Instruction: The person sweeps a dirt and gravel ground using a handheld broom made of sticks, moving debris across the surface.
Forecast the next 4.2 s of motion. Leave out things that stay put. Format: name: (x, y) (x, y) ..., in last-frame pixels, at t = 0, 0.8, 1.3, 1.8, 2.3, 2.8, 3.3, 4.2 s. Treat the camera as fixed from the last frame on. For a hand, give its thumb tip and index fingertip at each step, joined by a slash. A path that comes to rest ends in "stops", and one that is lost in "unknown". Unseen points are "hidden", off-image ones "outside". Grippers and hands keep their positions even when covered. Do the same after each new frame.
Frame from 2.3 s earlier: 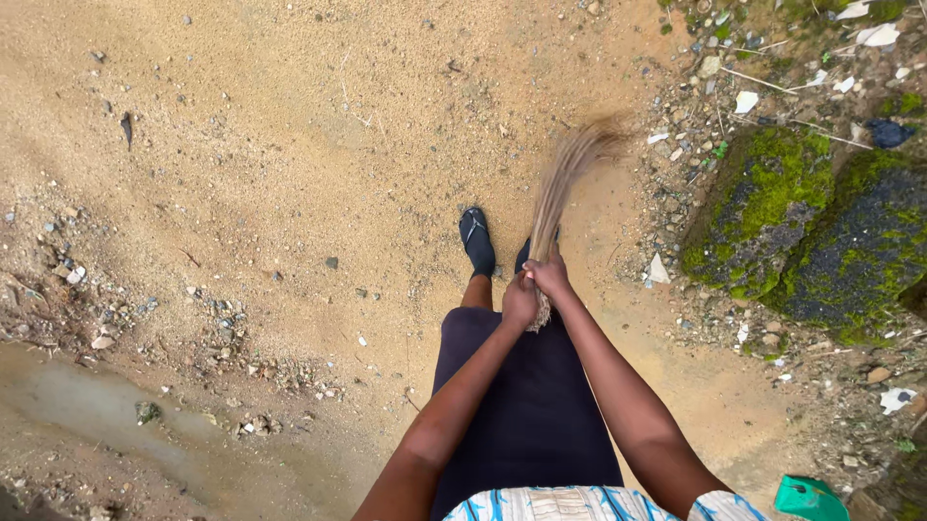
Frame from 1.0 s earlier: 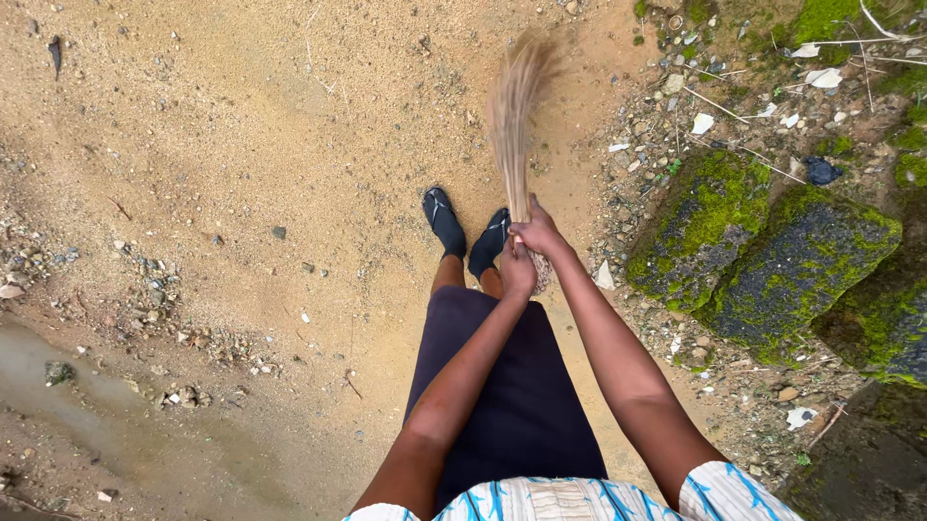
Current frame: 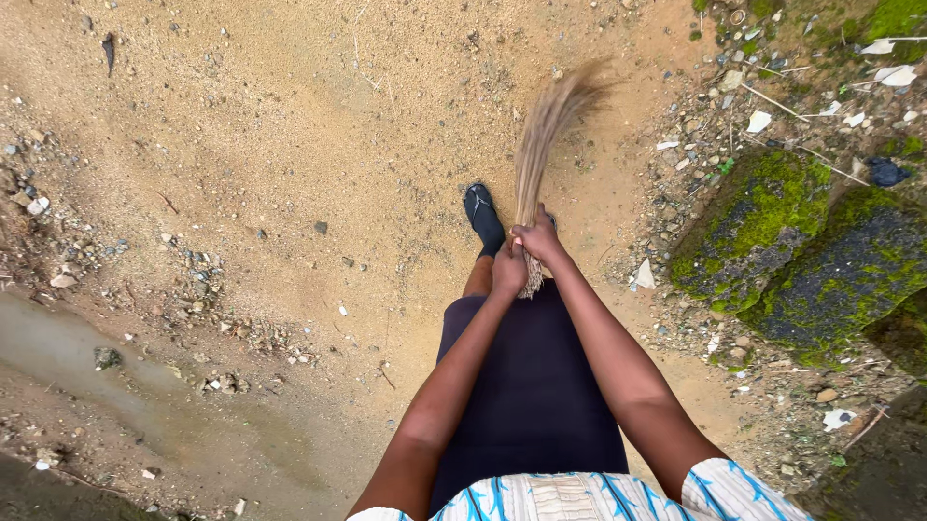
stick broom: (530, 177) (596, 231) (579, 251) (490, 228) (547, 261) (449, 223) (542, 271) (455, 251)
left hand: (519, 242)/(520, 243) (557, 310)/(550, 294) (551, 320)/(545, 309) (509, 316)/(499, 300) (507, 324)/(502, 307) (446, 294)/(441, 282) (498, 345)/(494, 326) (451, 355)/(445, 333)
right hand: (514, 228)/(543, 198) (560, 290)/(594, 267) (549, 302)/(564, 283) (499, 295)/(516, 257) (514, 305)/(532, 290) (444, 276)/(468, 246) (505, 324)/(534, 300) (446, 323)/(473, 292)

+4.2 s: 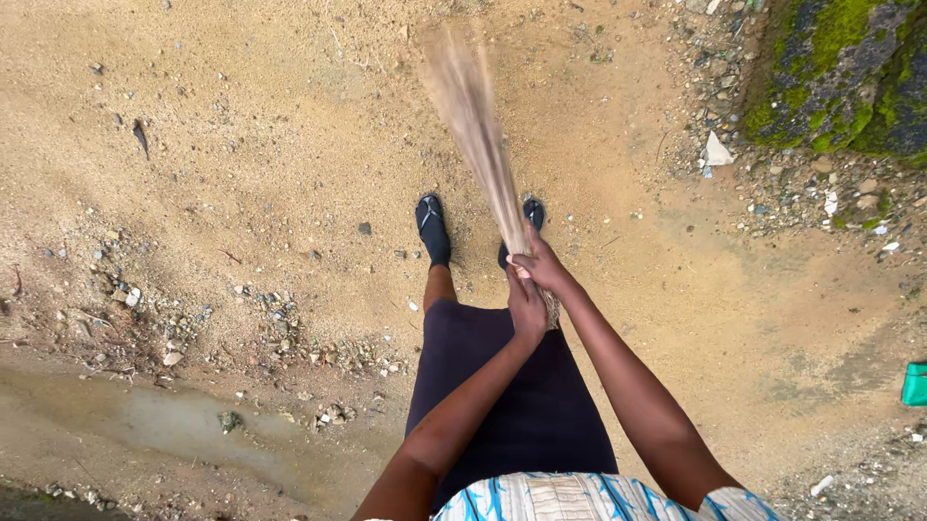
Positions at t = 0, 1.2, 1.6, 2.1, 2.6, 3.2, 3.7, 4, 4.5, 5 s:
stick broom: (492, 174) (500, 197) (528, 227) (444, 222) (542, 245) (425, 225) (506, 256) (462, 245) (417, 258) (491, 291)
left hand: (525, 278)/(511, 262) (478, 299)/(474, 284) (510, 279)/(511, 284) (476, 315)/(466, 300) (506, 304)/(503, 297) (424, 303)/(423, 292) (462, 310)/(462, 301) (441, 302)/(442, 299) (429, 351)/(422, 334) (469, 342)/(469, 339)
right hand: (510, 255)/(527, 215) (478, 277)/(501, 247) (506, 267)/(522, 253) (461, 295)/(479, 252) (509, 290)/(525, 281) (425, 288)/(450, 256) (469, 295)/(499, 286) (441, 288)/(456, 274) (425, 329)/(444, 292) (466, 329)/(479, 317)

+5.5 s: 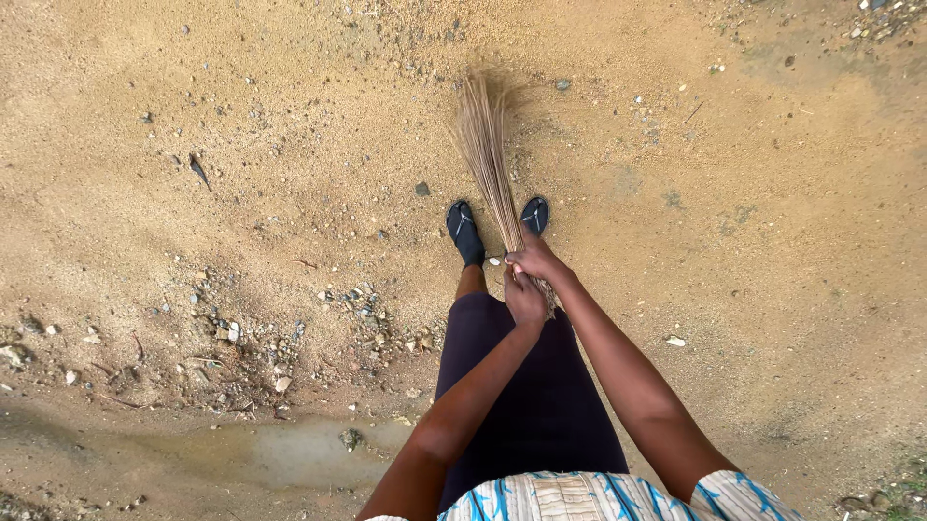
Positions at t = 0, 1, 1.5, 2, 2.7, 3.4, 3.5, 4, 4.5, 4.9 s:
stick broom: (500, 192) (470, 187) (570, 201) (500, 210) (552, 236) (471, 236) (487, 240) (550, 256) (486, 266) (560, 289)
left hand: (518, 268)/(513, 262) (486, 261)/(487, 254) (551, 291)/(546, 278) (515, 281)/(514, 277) (524, 307)/(520, 295) (490, 327)/(484, 314) (504, 338)/(495, 322) (533, 311)/(532, 307) (507, 349)/(501, 336) (527, 348)/(523, 337)
right hand: (509, 257)/(523, 221) (482, 250)/(496, 210) (552, 272)/(583, 239) (508, 269)/(515, 236) (526, 286)/(541, 269) (484, 306)/(501, 265) (498, 317)/(517, 276) (529, 297)/(542, 286) (500, 329)/(517, 291) (533, 328)/(549, 313)

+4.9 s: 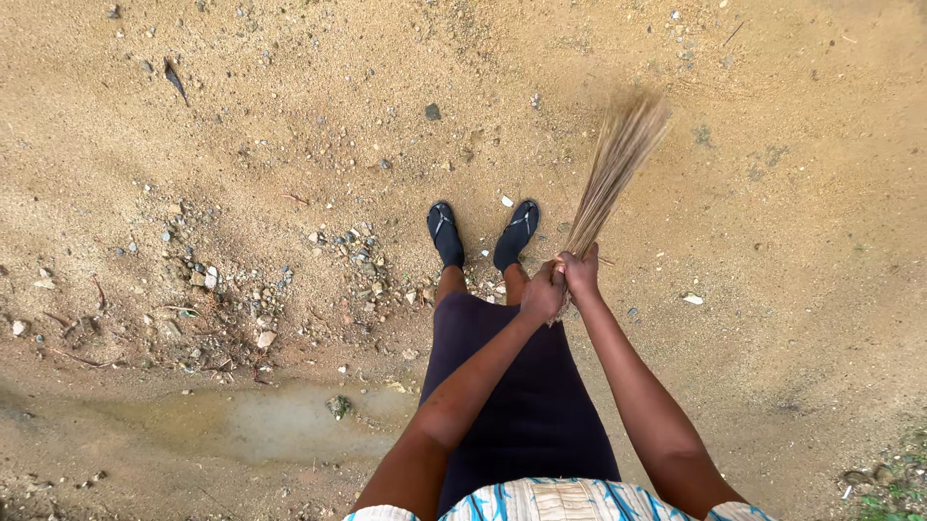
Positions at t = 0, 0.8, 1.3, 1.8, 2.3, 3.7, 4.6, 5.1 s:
stick broom: (597, 203) (472, 168) (512, 151) (460, 129) (534, 109) (412, 74) (500, 29) (373, 5)
left hand: (559, 268)/(551, 260) (477, 279)/(467, 263) (501, 219)/(503, 218) (508, 222)/(494, 212) (519, 183)/(517, 184) (427, 143)/(431, 140) (498, 98)/(498, 108) (410, 90)/(405, 91)
right hand: (562, 251)/(579, 237) (475, 260)/(502, 218) (499, 210)/(515, 188) (496, 211)/(504, 163) (520, 177)/(537, 157) (428, 141)/(443, 96) (492, 94)/(505, 78) (410, 100)/(424, 45)

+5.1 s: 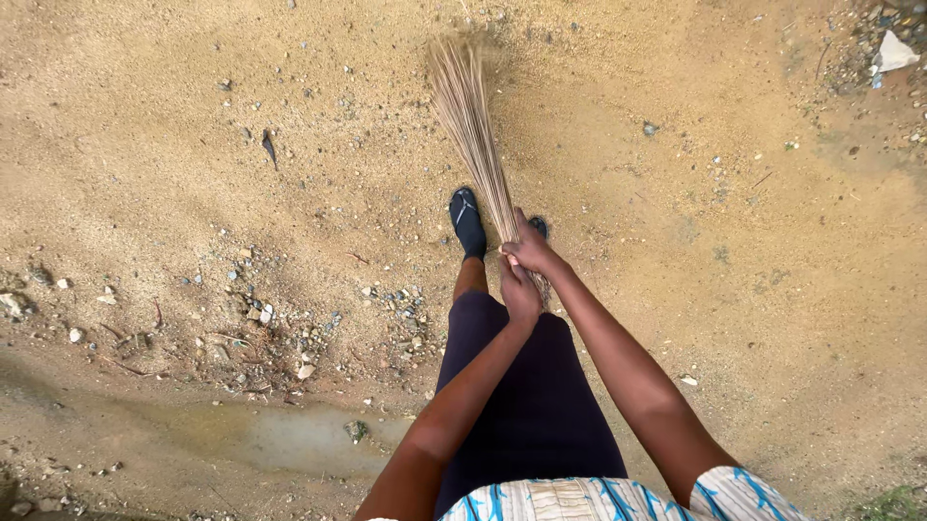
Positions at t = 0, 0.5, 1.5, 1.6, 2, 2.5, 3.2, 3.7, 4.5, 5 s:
stick broom: (490, 174) (589, 171) (622, 101) (656, 107) (553, 103) (548, 79) (507, 41) outside (543, 10) outside
left hand: (516, 258)/(507, 248) (549, 241)/(543, 231) (599, 220)/(587, 204) (612, 205)/(603, 192) (560, 181)/(555, 185) (571, 198)/(555, 185) (513, 124)/(512, 133) (553, 130)/(534, 113) (573, 108)/(561, 106) (662, 103)/(644, 95)
right hand: (504, 245)/(520, 200) (553, 222)/(574, 207) (592, 201)/(625, 164) (609, 188)/(644, 163) (550, 173)/(565, 142) (556, 187)/(581, 133) (505, 124)/(528, 91) (544, 137)/(574, 90) (557, 103)/(571, 50) (654, 90)/(700, 51)

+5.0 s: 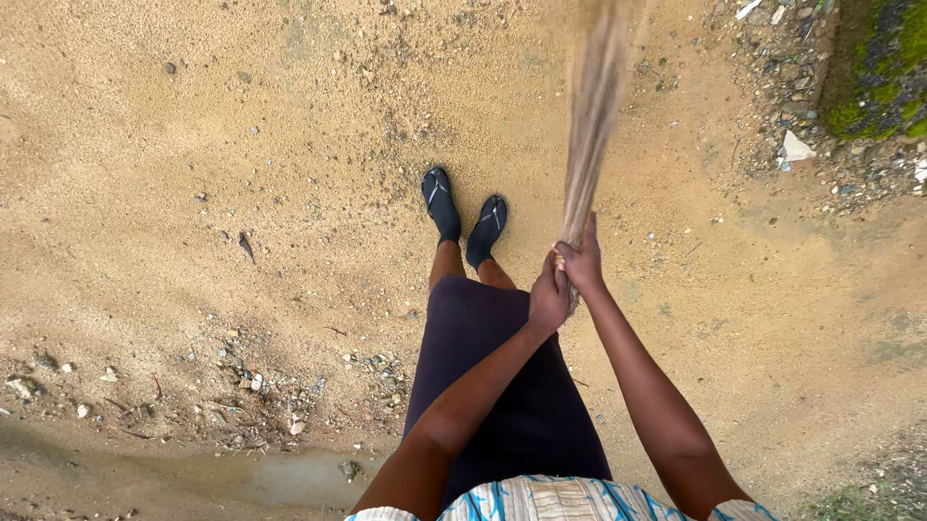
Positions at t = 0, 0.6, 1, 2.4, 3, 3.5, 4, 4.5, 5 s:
stick broom: (585, 152) (471, 141) (507, 114) (662, 78) (499, 67) (626, 1) (478, 18) outside outside
left hand: (560, 269)/(550, 252) (491, 222)/(486, 217) (514, 239)/(500, 224) (615, 162)/(604, 158) (543, 162)/(530, 156) (579, 112)/(572, 103) (508, 112)/(498, 111) (617, 77)/(602, 69) (577, 65)/(568, 73)
right hand: (559, 246)/(595, 211) (483, 214)/(499, 170) (505, 217)/(533, 170) (615, 145)/(643, 127) (520, 158)/(523, 107) (582, 102)/(620, 71) (496, 106)/(508, 58) (611, 72)/(647, 34) (562, 60)/(566, 23)

